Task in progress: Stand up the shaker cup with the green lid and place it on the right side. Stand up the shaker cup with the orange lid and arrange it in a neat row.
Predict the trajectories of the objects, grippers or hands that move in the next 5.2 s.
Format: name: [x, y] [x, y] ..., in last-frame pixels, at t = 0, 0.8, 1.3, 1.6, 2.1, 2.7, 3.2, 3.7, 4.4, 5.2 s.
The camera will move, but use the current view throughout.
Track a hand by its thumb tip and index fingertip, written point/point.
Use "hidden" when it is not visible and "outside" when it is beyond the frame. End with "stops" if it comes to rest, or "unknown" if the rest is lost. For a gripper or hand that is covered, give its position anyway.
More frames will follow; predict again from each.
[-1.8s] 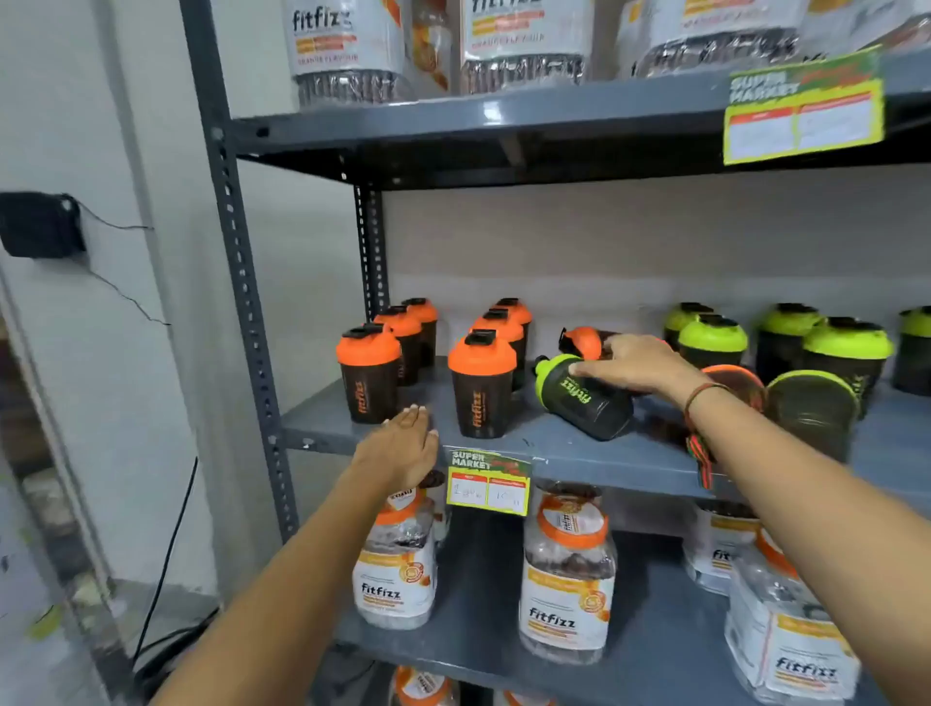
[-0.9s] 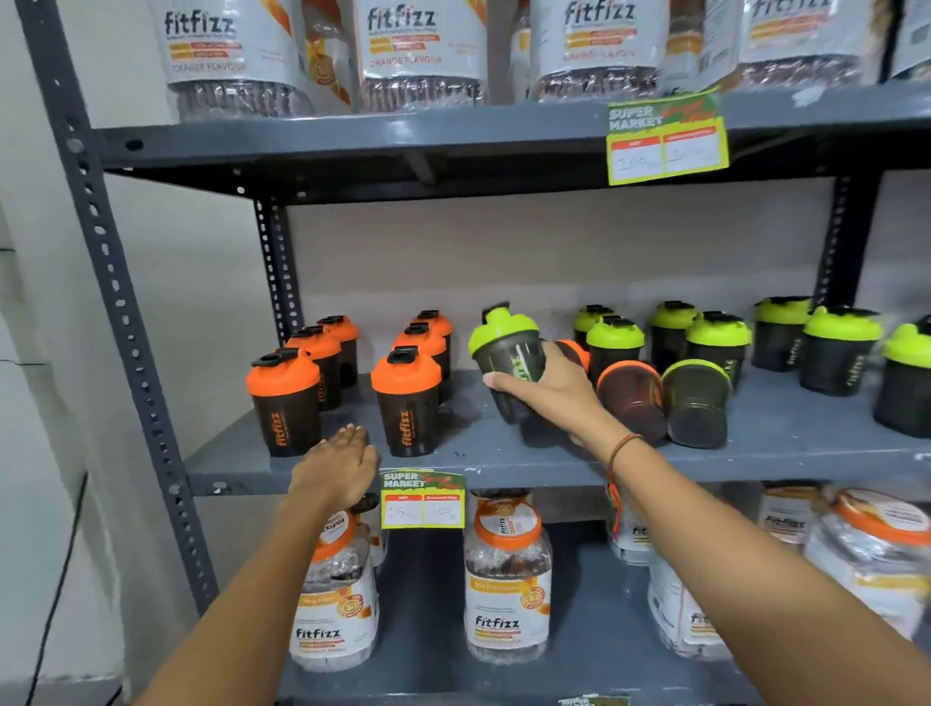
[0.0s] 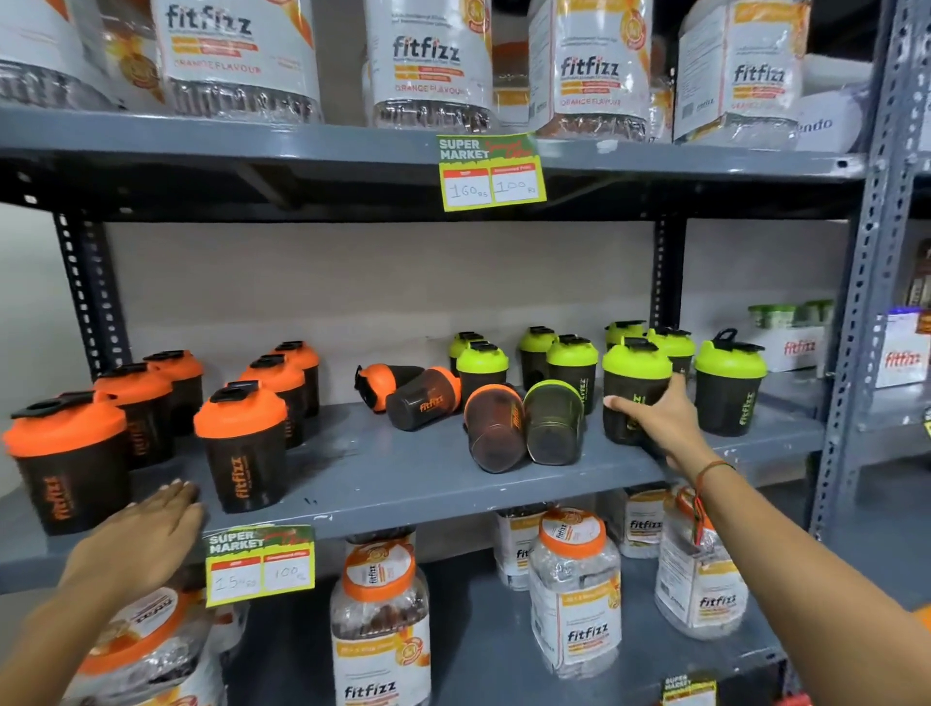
green-lidded black shaker cup: [553, 422] [553, 422] [548, 423] [541, 422] [558, 381] [538, 406] [549, 406] stops
orange-lidded black shaker cup: [386, 386] [386, 386] [386, 386] [386, 386] [386, 386] [386, 386] [386, 386] [374, 386] [367, 365] [360, 373]
left hand: [202, 520]/[192, 478] [192, 504]/[187, 475] [194, 504]/[188, 475] [195, 505]/[188, 476] [192, 504]/[189, 479] [191, 507]/[187, 479] [196, 502]/[192, 481] [190, 505]/[190, 485] stops
right hand: [606, 398]/[650, 380] [552, 396]/[580, 371] [535, 393]/[579, 390] [525, 401]/[574, 383] [528, 394]/[569, 395] [510, 429]/[574, 403] [377, 324]/[397, 283] [370, 403]/[367, 367] [345, 371]/[365, 347] [344, 352]/[377, 351]

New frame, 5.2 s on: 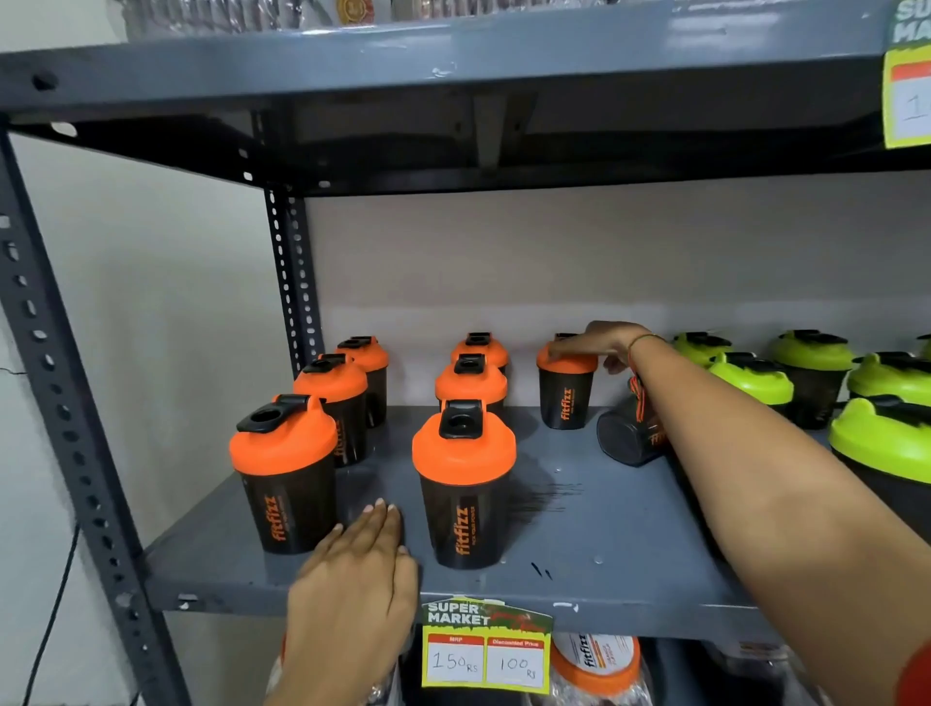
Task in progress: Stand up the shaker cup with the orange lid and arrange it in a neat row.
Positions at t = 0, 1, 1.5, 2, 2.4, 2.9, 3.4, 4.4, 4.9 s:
orange-lidded black shaker cup: [637, 426] [628, 428] [624, 401] [582, 407] stops
orange-lidded black shaker cup: [774, 494] [774, 494] [774, 494] [774, 494] [774, 494] [763, 517] [710, 502] [634, 481] [621, 485]
left hand: [403, 552]/[396, 521] [402, 556]/[396, 511] [399, 556]/[393, 518] [398, 557]/[393, 523] [399, 561]/[391, 531] [402, 563]/[392, 539] [403, 564]/[394, 540] [399, 565]/[391, 542] [401, 558]/[396, 532]
right hand: [546, 352]/[578, 350] [597, 400]/[643, 372] [587, 391]/[643, 346] [545, 433]/[590, 362] [548, 438]/[614, 364] [681, 471]/[725, 413] [667, 472]/[709, 424] [582, 486]/[687, 437] [570, 498]/[694, 426]

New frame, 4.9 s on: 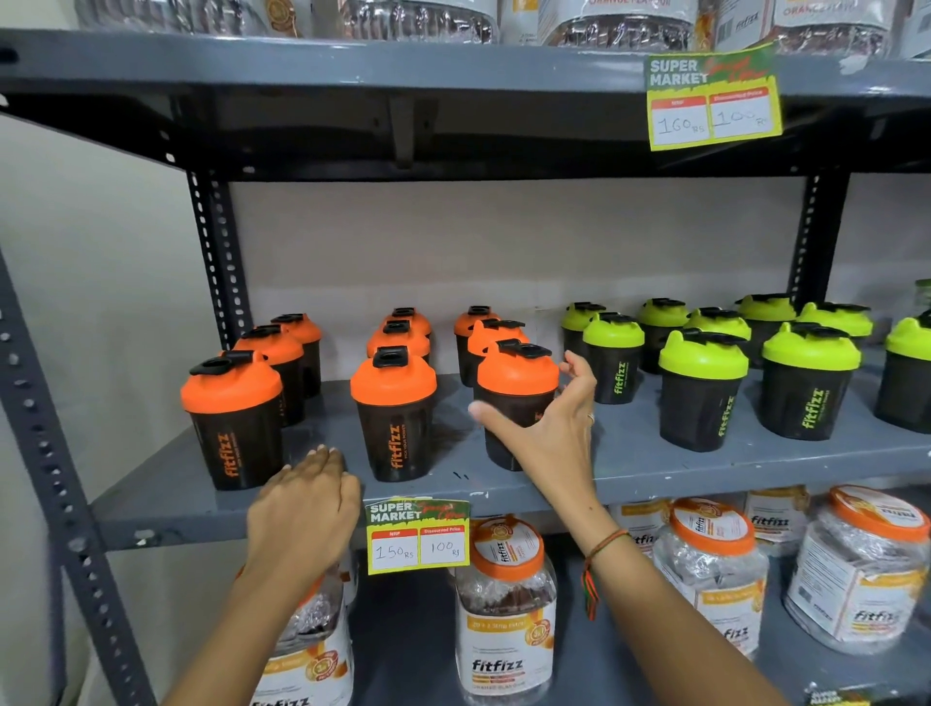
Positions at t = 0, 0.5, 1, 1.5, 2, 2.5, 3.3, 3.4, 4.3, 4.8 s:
left hand: [344, 474]/[338, 464] [353, 452]/[353, 454] [353, 448]/[357, 426] [354, 448]/[364, 432] [351, 448]/[359, 439] [353, 450]/[361, 431] [354, 449]/[358, 426] [352, 450]/[357, 426] [353, 451]/[356, 435] [354, 450]/[357, 437]
right hand: [475, 406]/[563, 353] [507, 249]/[516, 248] [474, 308]/[495, 297] [475, 321]/[480, 313] [477, 316]/[485, 292] [500, 331]/[481, 308] [487, 350]/[486, 318] [488, 349]/[488, 317] [543, 356]/[533, 324] [506, 444]/[514, 374]

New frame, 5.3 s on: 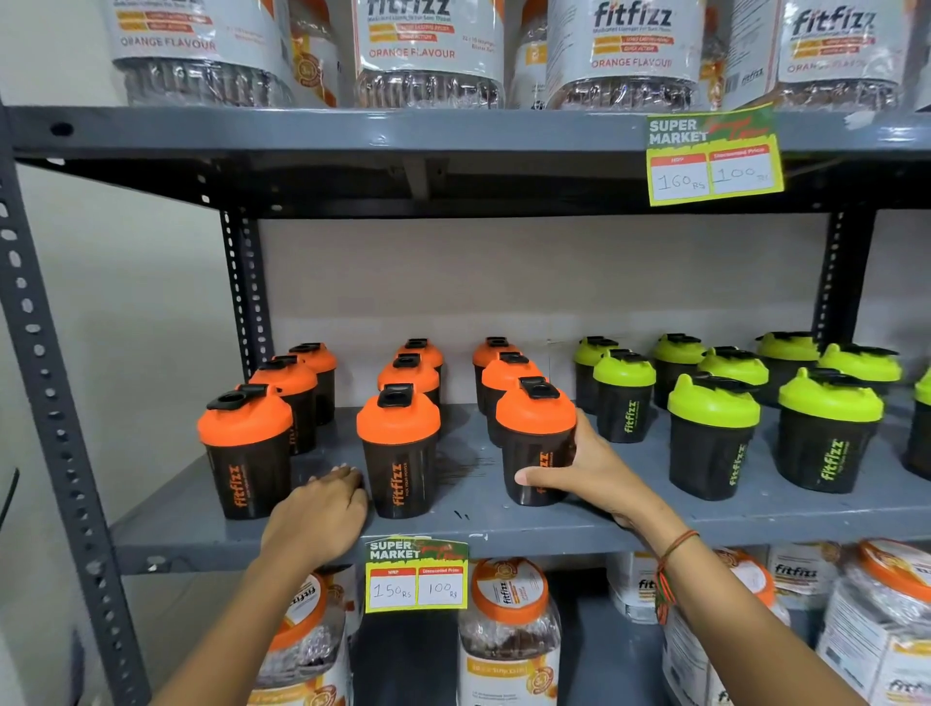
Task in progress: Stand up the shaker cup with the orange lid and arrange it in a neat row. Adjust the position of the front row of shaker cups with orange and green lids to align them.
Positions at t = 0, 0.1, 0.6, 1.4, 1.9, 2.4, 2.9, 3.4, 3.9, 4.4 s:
green-lidded black shaker cup: [711, 435] [711, 435] [711, 435] [711, 435] [711, 435] [711, 435] [711, 435] [711, 435] [701, 431] [660, 435]
left hand: [359, 485]/[363, 472] [358, 485]/[362, 474] [356, 487]/[360, 483] [279, 496]/[184, 455] [285, 487]/[245, 473] [286, 487]/[242, 480] [226, 462]/[169, 435] [749, 478]/[664, 414] [817, 478]/[684, 434] [744, 480]/[652, 441]
right hand: [517, 479]/[539, 407] [516, 479]/[541, 409] [534, 447]/[595, 370] [374, 491]/[453, 403] [377, 488]/[429, 429] [366, 492]/[420, 429] [445, 482]/[480, 418] [816, 436]/[884, 392] [815, 463]/[864, 415] [825, 469]/[837, 438]

